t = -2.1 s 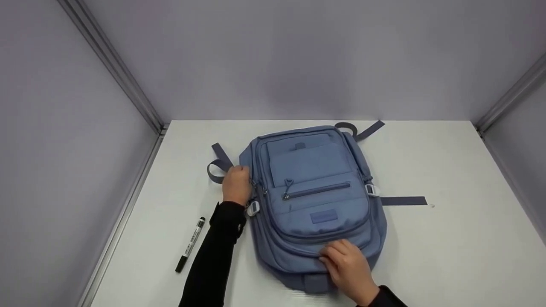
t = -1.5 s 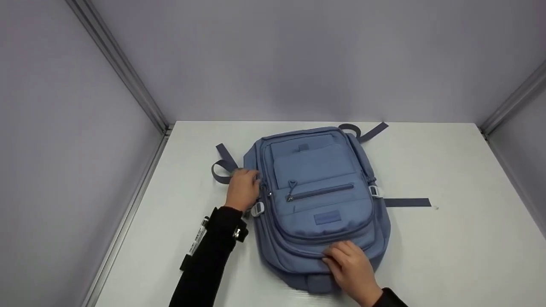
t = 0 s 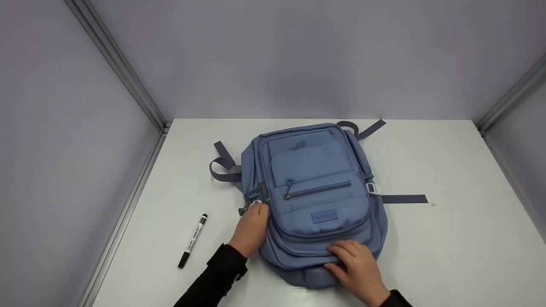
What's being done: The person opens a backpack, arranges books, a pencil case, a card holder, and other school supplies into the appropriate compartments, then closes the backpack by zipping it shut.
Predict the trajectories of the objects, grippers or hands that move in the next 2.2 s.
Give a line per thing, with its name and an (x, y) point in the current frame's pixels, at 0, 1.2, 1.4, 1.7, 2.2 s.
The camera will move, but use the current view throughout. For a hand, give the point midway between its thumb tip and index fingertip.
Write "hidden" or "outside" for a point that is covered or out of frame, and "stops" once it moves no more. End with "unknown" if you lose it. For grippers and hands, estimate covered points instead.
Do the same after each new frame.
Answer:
left hand: (266, 211) (311, 246) (293, 234) (302, 234) unknown
right hand: (327, 254) (326, 254) (321, 251) (311, 250) unknown

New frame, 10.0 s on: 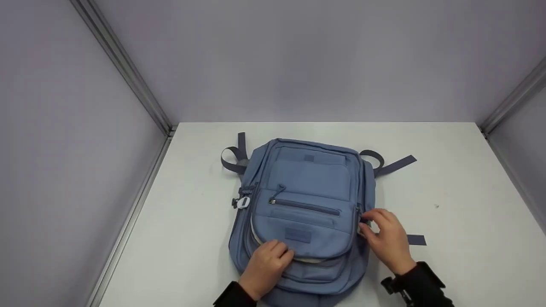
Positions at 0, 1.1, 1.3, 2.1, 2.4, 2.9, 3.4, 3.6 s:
left hand: (291, 252) (291, 251) (290, 250) (291, 248) (296, 252) (326, 271) (311, 274) unknown
right hand: (359, 220) (361, 236) (357, 251) (314, 275) (328, 259) (332, 251) (327, 255) unknown

